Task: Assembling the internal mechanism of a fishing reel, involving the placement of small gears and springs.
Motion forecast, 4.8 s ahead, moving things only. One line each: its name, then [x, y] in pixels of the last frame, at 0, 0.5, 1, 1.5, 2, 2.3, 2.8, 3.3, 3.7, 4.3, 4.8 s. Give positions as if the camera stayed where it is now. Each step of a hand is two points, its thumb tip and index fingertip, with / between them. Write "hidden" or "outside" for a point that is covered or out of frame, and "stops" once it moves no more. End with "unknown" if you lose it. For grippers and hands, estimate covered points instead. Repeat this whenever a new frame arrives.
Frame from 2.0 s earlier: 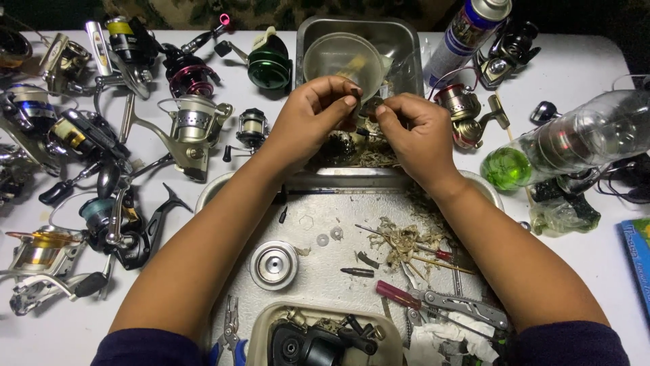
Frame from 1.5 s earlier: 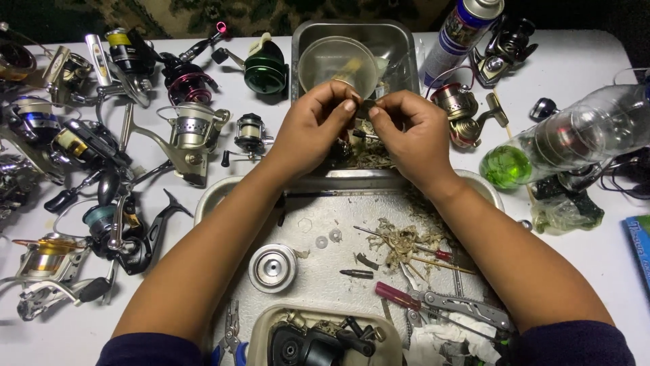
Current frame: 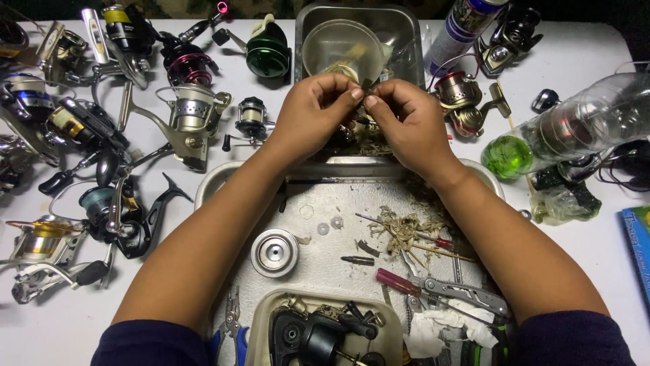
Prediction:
small dark sandpaper strip: [366, 87] [370, 84] [371, 85] [376, 83] [372, 79] [373, 76] [352, 69] [369, 80] [369, 83] [372, 76] [371, 82]
left hand: [359, 91]/[362, 93] [361, 89]/[364, 100] [365, 89]/[371, 99] [368, 84]/[373, 87] [367, 90]/[371, 84] [362, 79]/[364, 90] [351, 79]/[352, 81] [362, 91]/[363, 91] [361, 91]/[365, 89] [366, 87]/[365, 99] [365, 93]/[368, 96]
right hand: [370, 93]/[365, 103] [373, 98]/[370, 115] [371, 101]/[369, 119] [381, 93]/[375, 112] [375, 90]/[381, 114] [373, 94]/[368, 113] [382, 87]/[372, 105] [381, 88]/[376, 107] [378, 93]/[372, 113] [374, 99]/[382, 121] [374, 98]/[384, 123]

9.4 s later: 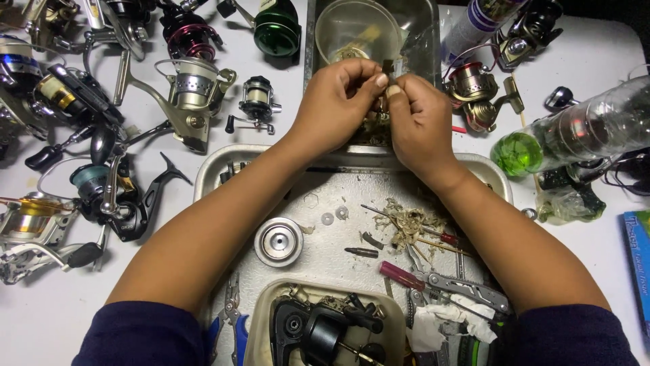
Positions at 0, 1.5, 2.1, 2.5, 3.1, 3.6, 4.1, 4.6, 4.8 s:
left hand: [385, 78]/[387, 84] [384, 77]/[384, 83] [389, 83]/[390, 84] [384, 82]/[387, 84] [385, 82]/[387, 89] [387, 84]/[391, 78] [389, 80]/[389, 86] [387, 86]/[393, 77] [383, 71]/[380, 96]
right hand: [394, 86]/[402, 114] [390, 84]/[383, 98] [394, 86]/[393, 105] [392, 91]/[390, 109] [391, 90]/[393, 112] [399, 88]/[400, 111] [394, 91]/[401, 116] stops

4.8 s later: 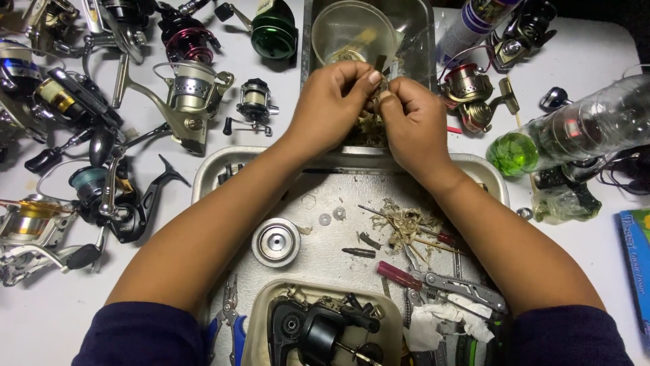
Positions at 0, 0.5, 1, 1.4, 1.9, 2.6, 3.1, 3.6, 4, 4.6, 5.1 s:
small dark sandpaper strip: [380, 64] [382, 71] [385, 76] [384, 73] [387, 74] [385, 66] [384, 72] [389, 74] [385, 71] [388, 71] [386, 76]
left hand: [378, 73]/[374, 97] [379, 80]/[380, 76] [382, 86]/[384, 74] [381, 84]/[383, 81] [384, 84]/[389, 78] [384, 78]/[383, 88] [384, 84]/[384, 85] [386, 86]/[387, 73] [381, 82]/[381, 77] [378, 85]/[382, 90] [382, 88]/[383, 84]
right hand: [387, 94]/[391, 116] [394, 81]/[392, 92] [395, 85]/[393, 105] [389, 88]/[394, 114] [394, 85]/[394, 106] [388, 92]/[391, 114] [390, 89]/[396, 114] [395, 84]/[390, 104] [390, 86]/[387, 105] [375, 98]/[373, 117] [391, 92]/[389, 112]

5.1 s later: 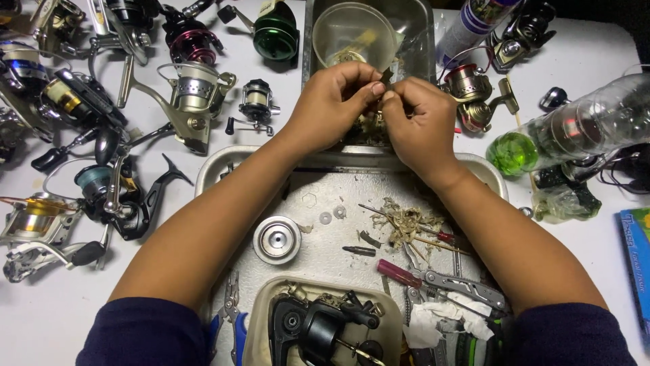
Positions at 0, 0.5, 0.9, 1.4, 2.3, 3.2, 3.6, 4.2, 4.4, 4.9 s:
small dark sandpaper strip: [386, 76] [373, 48] [377, 57] [380, 61] [375, 77] [381, 76] [383, 75] [389, 63] [388, 71] [389, 72]
small round metal washer: hidden [389, 78] [396, 75] [383, 81] [379, 88] hidden hidden hidden hidden hidden
left hand: [382, 88]/[383, 85] [371, 66]/[374, 70] [377, 74]/[374, 69] [378, 76]/[378, 76] [374, 84]/[379, 85] [378, 85]/[382, 81] [380, 84]/[384, 82] [384, 78]/[382, 91] [385, 85]/[388, 81] [383, 85]/[387, 72]
right hand: [391, 92]/[389, 112] [395, 81]/[382, 97] [401, 79]/[388, 91] [384, 87]/[386, 109] [382, 92]/[381, 111] [385, 91]/[383, 110] [388, 91]/[387, 108] [389, 91]/[387, 112] [391, 89]/[391, 110] [396, 82]/[392, 103]

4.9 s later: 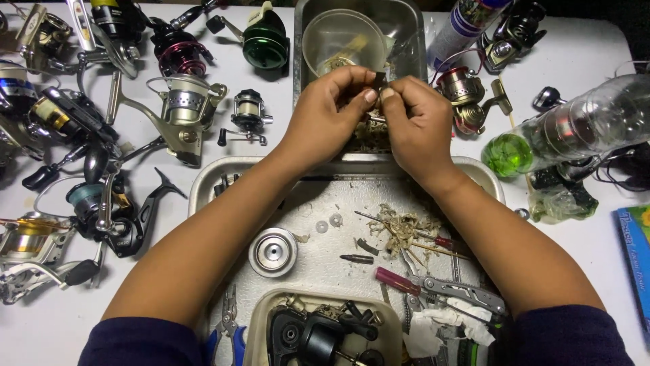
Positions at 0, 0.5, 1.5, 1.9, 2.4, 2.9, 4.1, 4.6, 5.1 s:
left hand: [375, 93]/[378, 79] [372, 85]/[373, 95] [374, 90]/[375, 92] [374, 91]/[377, 84] [373, 86]/[375, 96] [377, 81]/[375, 97] [365, 86]/[369, 69] [373, 92]/[374, 72] [369, 90]/[376, 75]
right hand: [388, 90]/[385, 111] [377, 100]/[376, 119] [380, 98]/[382, 120] [381, 97]/[380, 116] [379, 99]/[380, 121] [380, 98]/[381, 121] [384, 93]/[381, 82] [380, 91]/[384, 96] [386, 88]/[388, 96]

